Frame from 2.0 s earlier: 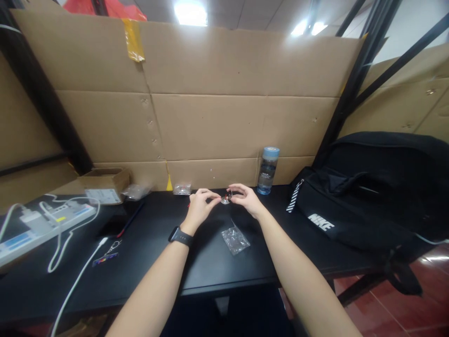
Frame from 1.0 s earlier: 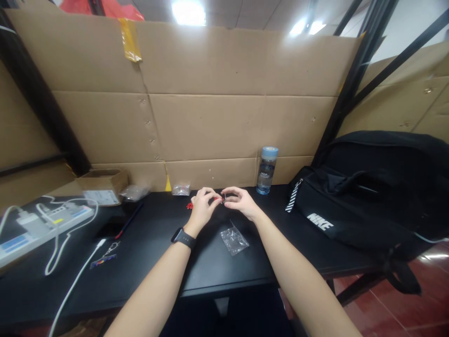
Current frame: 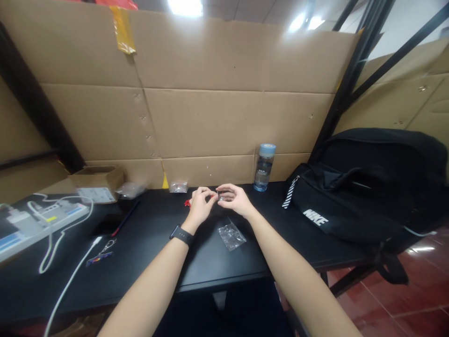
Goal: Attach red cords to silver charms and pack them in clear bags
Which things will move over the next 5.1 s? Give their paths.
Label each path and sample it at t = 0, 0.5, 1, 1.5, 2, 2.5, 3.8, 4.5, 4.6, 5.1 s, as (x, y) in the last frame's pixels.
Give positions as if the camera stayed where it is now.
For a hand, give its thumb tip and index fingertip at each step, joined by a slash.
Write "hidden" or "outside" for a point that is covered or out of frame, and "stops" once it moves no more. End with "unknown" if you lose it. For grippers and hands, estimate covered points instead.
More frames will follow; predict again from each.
left hand: (215, 196)/(217, 197) (214, 197)/(216, 198) (215, 197)/(216, 197) (214, 198)/(215, 197) (213, 198)/(214, 198) (214, 193)/(215, 196) (221, 205)/(218, 193) stops
right hand: (219, 205)/(219, 190) (218, 205)/(218, 190) (219, 205)/(217, 191) (216, 200)/(220, 189) (216, 205)/(218, 190) (216, 203)/(219, 189) (218, 198)/(217, 199) (224, 196)/(224, 198) (224, 196)/(224, 197) (224, 202)/(225, 203)

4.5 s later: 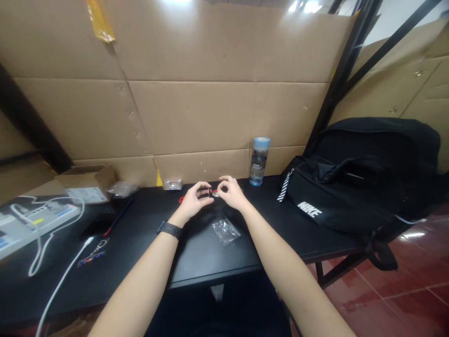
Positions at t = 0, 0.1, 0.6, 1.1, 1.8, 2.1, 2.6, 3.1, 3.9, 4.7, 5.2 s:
silver charm with red cord: hidden hidden (215, 202) (215, 208) (213, 207) (207, 193) (208, 191) (209, 193) hidden (207, 204) (209, 196)
silver charm with red cord: (213, 192) (212, 192) (217, 195) (215, 194) (217, 195) (214, 187) (210, 191) (211, 190) hidden (220, 203) (219, 204)
left hand: (214, 200)/(210, 188) (213, 200)/(209, 190) (215, 202)/(215, 199) (211, 205)/(212, 204) (209, 204)/(213, 205) (203, 194)/(205, 195) (206, 191)/(207, 192) (207, 193)/(208, 193) (209, 196)/(210, 197) (203, 204)/(211, 203) (205, 195)/(206, 196)
right hand: (218, 192)/(218, 193) (218, 192)/(218, 193) (218, 197)/(219, 199) (218, 196)/(215, 193) (223, 194)/(213, 191) (218, 190)/(216, 186) (210, 196)/(210, 188) (211, 196)/(211, 187) (211, 196)/(210, 189) (224, 200)/(217, 199) (222, 201)/(219, 201)

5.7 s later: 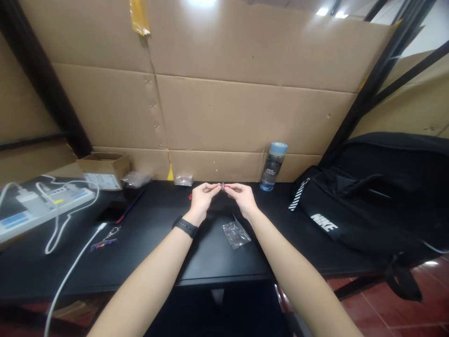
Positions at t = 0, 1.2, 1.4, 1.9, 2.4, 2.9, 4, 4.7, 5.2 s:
silver charm with red cord: (221, 186) (222, 189) (224, 188) (245, 188) (251, 216) (239, 191) (236, 213) (231, 213) (227, 213)
silver charm with red cord: (224, 186) (224, 189) (226, 188) (247, 188) (253, 216) (241, 191) (238, 212) (232, 213) (228, 213)
clear plastic bag: (236, 234) (236, 234) (236, 234) (241, 236) (243, 234) (217, 220) (223, 214) (225, 214) (222, 212)
left hand: (223, 188)/(217, 189) (222, 189)/(219, 188) (219, 188)/(215, 183) (237, 236)/(246, 228) (238, 230)/(248, 226) (210, 216)/(226, 217) (219, 222)/(227, 219) (217, 222)/(226, 218) (217, 223)/(226, 216)
right hand: (224, 188)/(224, 187) (226, 187)/(225, 180) (228, 186)/(227, 179) (246, 196)/(241, 182) (253, 224)/(248, 209) (240, 197)/(238, 189) (236, 221)/(231, 211) (237, 217)/(233, 210) (232, 216)/(231, 211)

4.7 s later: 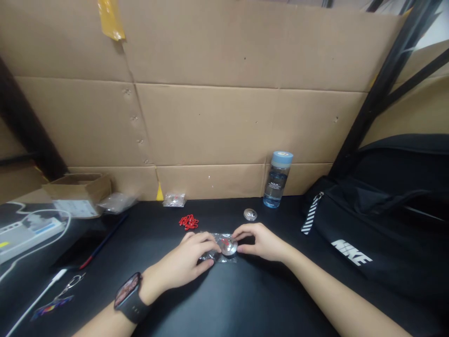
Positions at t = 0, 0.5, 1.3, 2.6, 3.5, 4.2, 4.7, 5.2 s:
clear plastic bag: (222, 247) (218, 244) (215, 239) (224, 237) (222, 236) (221, 238) (222, 233) (225, 235)
left hand: (211, 260)/(223, 253) (211, 261)/(222, 251) (212, 265)/(228, 247) (212, 255)/(225, 244) (216, 251)/(214, 246) (214, 246)/(212, 250) (210, 236)/(214, 230) (218, 259)/(226, 233)
right hand: (237, 253)/(232, 240) (230, 250)/(230, 241) (223, 244)/(228, 237) (228, 235)/(228, 230) (233, 246)/(226, 239) (233, 242)/(234, 245) (232, 233)/(235, 239) (238, 237)/(226, 224)

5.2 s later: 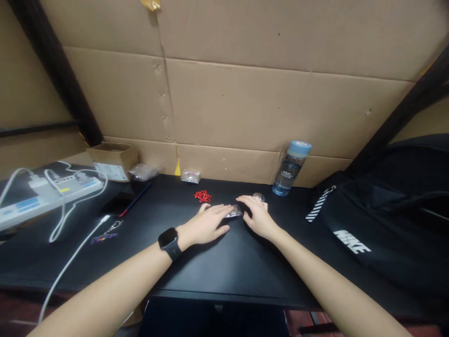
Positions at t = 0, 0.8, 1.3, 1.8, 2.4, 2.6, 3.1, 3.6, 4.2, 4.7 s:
clear plastic bag: (234, 212) (229, 213) (226, 204) (214, 185) (206, 180) stops
left hand: (228, 227)/(236, 209) (225, 216)/(229, 212) (222, 204)/(222, 197) unknown
right hand: (247, 214)/(237, 202) (236, 215)/(233, 214) (229, 215)/(229, 202) (221, 186)/(220, 186) (211, 184)/(208, 180) (212, 186)/(210, 180) (222, 192)/(221, 187) (226, 199)/(226, 197) (267, 214)/(266, 201) (269, 215)/(267, 202)

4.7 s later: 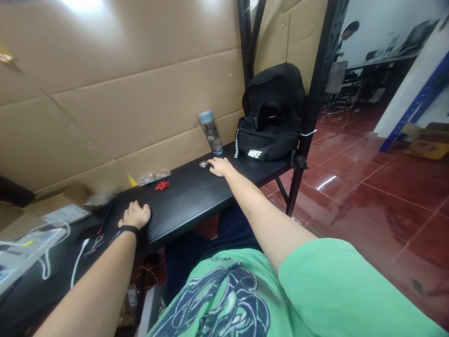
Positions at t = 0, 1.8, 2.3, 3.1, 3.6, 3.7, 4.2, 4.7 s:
left hand: (147, 203)/(137, 201) (130, 190)/(121, 195) (128, 188)/(122, 198) (129, 183)/(129, 190) (129, 184)/(133, 188) (125, 184)/(133, 189) (157, 179)/(159, 182) (158, 181)/(161, 181)
right hand: (210, 167)/(208, 161) (212, 162)/(212, 159) (212, 158)/(212, 156) (210, 155)/(211, 154) (211, 153)/(212, 153) (211, 153)/(213, 152) (204, 161)/(202, 160) (204, 166)/(202, 162)

